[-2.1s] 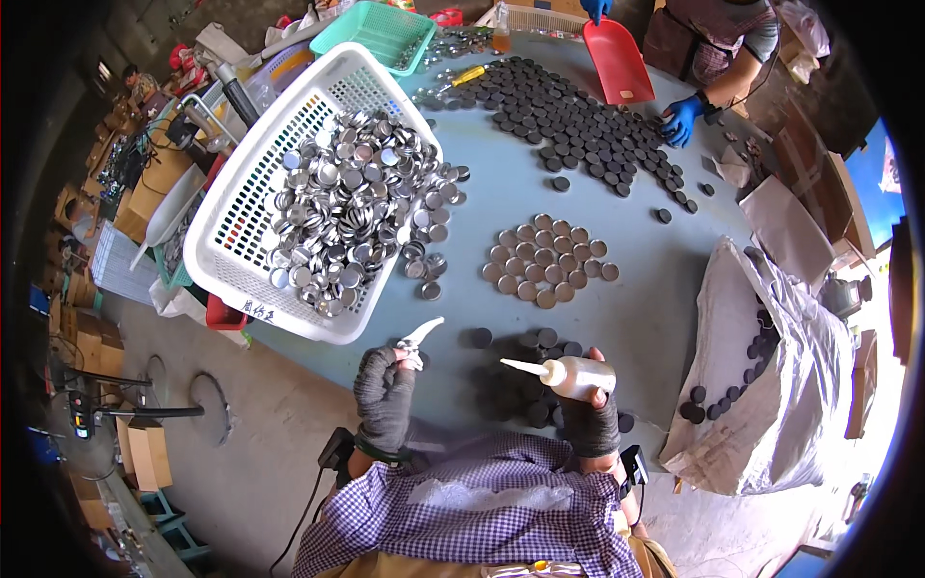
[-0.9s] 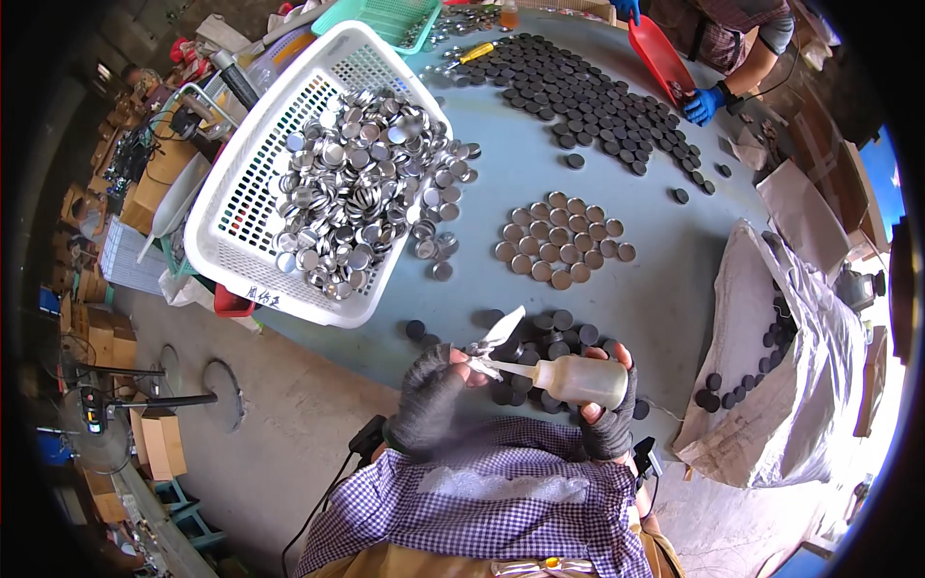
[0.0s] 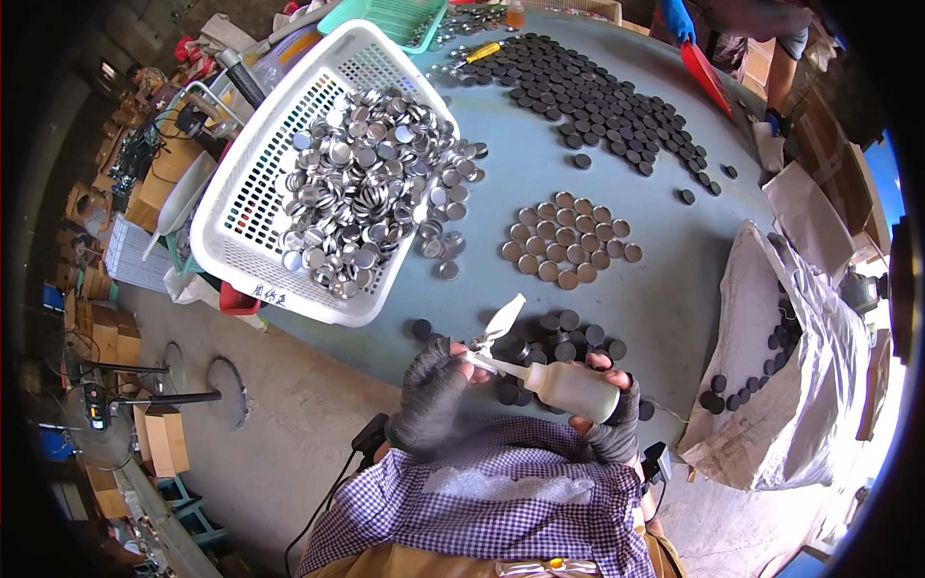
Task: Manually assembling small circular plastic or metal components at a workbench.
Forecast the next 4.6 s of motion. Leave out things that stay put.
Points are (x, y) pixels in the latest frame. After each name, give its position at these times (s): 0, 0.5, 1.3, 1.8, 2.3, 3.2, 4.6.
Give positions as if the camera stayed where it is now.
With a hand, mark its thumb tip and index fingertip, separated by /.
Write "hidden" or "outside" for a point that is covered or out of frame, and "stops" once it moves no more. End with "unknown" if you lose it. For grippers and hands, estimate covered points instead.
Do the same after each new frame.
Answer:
small twisted white rag: (488, 337) (481, 332) (475, 338) (470, 340) (438, 321) (374, 350) (333, 326)
left hand: (463, 367)/(462, 349) (456, 367)/(457, 349) (454, 370)/(449, 354) (451, 371)/(440, 357) (429, 342)/(424, 328) (377, 361)/(367, 354) (338, 333)/(328, 325)
right hand: (570, 427)/(605, 375) (558, 423)/(586, 395) (553, 431)/(581, 407) (564, 434)/(587, 379) (609, 403)/(600, 360) (602, 395)/(593, 352) (598, 389)/(590, 351)

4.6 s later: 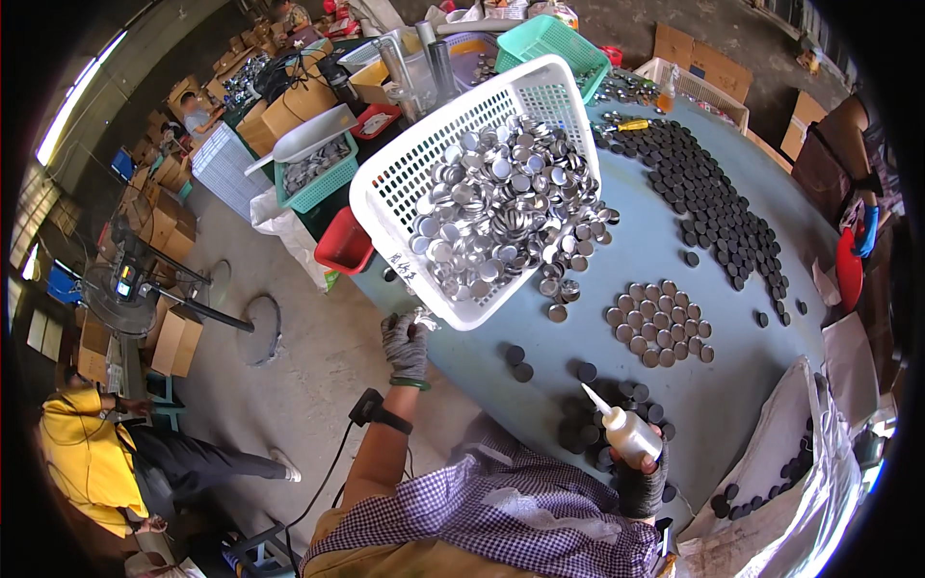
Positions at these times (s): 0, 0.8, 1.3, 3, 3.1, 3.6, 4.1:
translucent glue squeeze bottle: (629, 435) (624, 439) (630, 446) (620, 457) (617, 463) (608, 474) (609, 473)
left hand: (420, 326)/(415, 315) (416, 335)/(389, 316) (505, 367)/(484, 330) (612, 486)/(642, 437) (607, 490)/(637, 442) (595, 502)/(632, 467) (598, 500)/(631, 460)
right hand: (652, 457)/(649, 425) (648, 463)/(647, 426) (652, 472)/(652, 434) (664, 454)/(670, 420) (671, 445)/(683, 416) (627, 435)/(628, 422) (694, 416)/(683, 415)

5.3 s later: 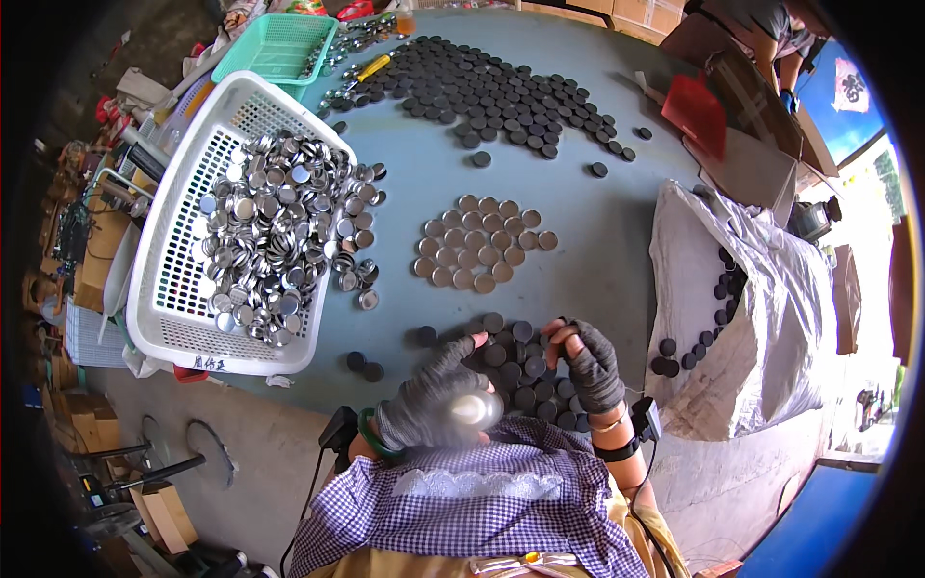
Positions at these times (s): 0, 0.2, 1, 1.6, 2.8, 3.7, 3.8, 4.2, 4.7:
translucent glue squeeze bottle: (476, 410) (475, 410) (477, 412) (470, 407) (520, 341) (540, 311) (546, 298) (608, 228) (593, 229)
left hand: (486, 443)/(486, 385) (485, 441)/(488, 387) (487, 441)/(493, 389) (482, 440)/(489, 385) (524, 375)/(510, 317) (537, 340)/(526, 292) (538, 330)/(526, 282) (522, 299)/(520, 264) (528, 275)/(525, 244)
right hand: (573, 340)/(557, 342) (560, 340)/(542, 346) (499, 396)/(494, 358) (681, 297)/(674, 301) (563, 357)/(528, 320) (576, 329)/(550, 283) (580, 318)/(561, 274) (612, 247)/(640, 217) (586, 243)/(622, 210)

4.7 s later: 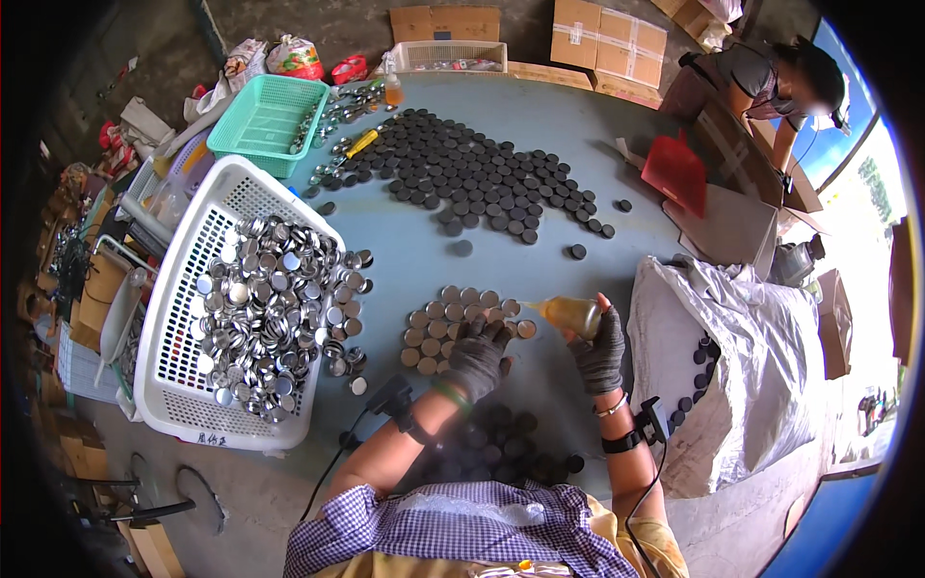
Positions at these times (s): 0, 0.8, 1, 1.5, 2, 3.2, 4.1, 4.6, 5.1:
translucent glue squeeze bottle: (569, 315) (558, 316) (559, 316) (559, 315) hidden (559, 320) (555, 326) (548, 324) (549, 317)

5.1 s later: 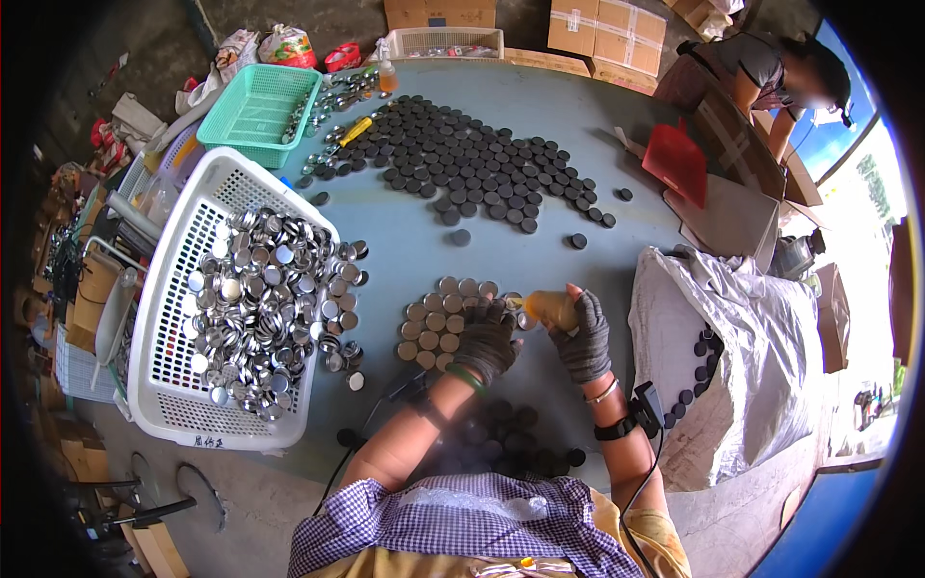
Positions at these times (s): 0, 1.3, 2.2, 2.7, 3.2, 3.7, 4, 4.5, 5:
translucent glue squeeze bottle: (549, 309) (557, 305) (594, 290) (593, 284) (595, 324) (588, 334) (579, 332) (577, 336) (575, 341)
left hand: (518, 341)/(509, 314) (520, 344)/(518, 314) (530, 347)/(524, 316) (523, 332)/(524, 330) (515, 379)/(511, 357) (524, 365)/(521, 341) (529, 367)/(522, 339) stops
right hand: (549, 323)/(568, 285) (563, 318)/(588, 287) (616, 297)/(599, 285) (588, 293)/(589, 275) (621, 332)/(613, 316) (589, 348)/(616, 320) (575, 345)/(607, 316) (575, 349)/(605, 317) (574, 356)/(602, 322)

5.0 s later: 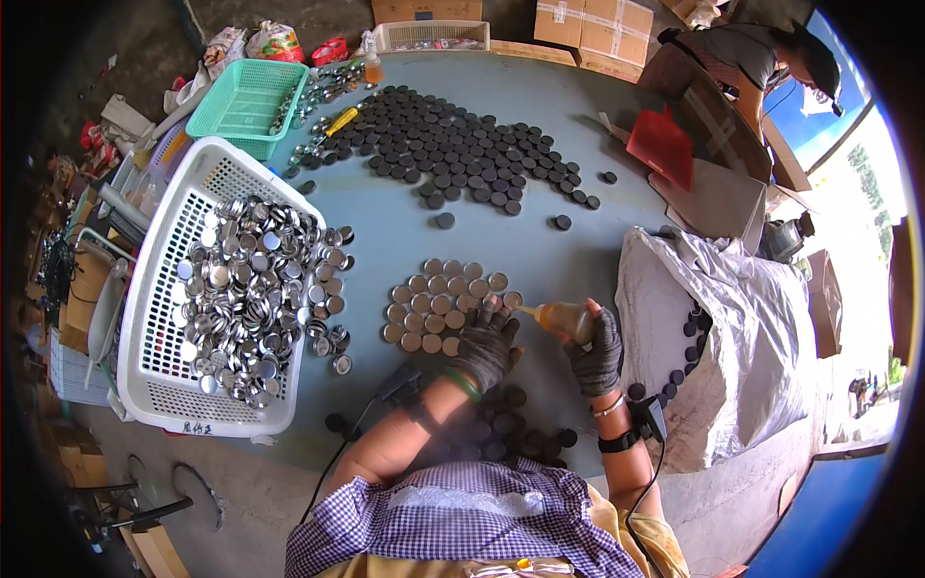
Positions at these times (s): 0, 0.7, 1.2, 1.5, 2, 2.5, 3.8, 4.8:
translucent glue squeeze bottle: (562, 321) (555, 314) (560, 312) (560, 317) (557, 312) (541, 311) stops
left hand: (520, 349)/(512, 321) (515, 375)/(509, 351) (513, 385)/(508, 361) (511, 387)/(503, 365) (501, 390)/(493, 370) stops
right hand: (562, 336)/(589, 301) (556, 327)/(579, 292) (561, 325)/(585, 290) (560, 332)/(585, 297) (555, 328)/(583, 293) (539, 324)/(565, 288) stops

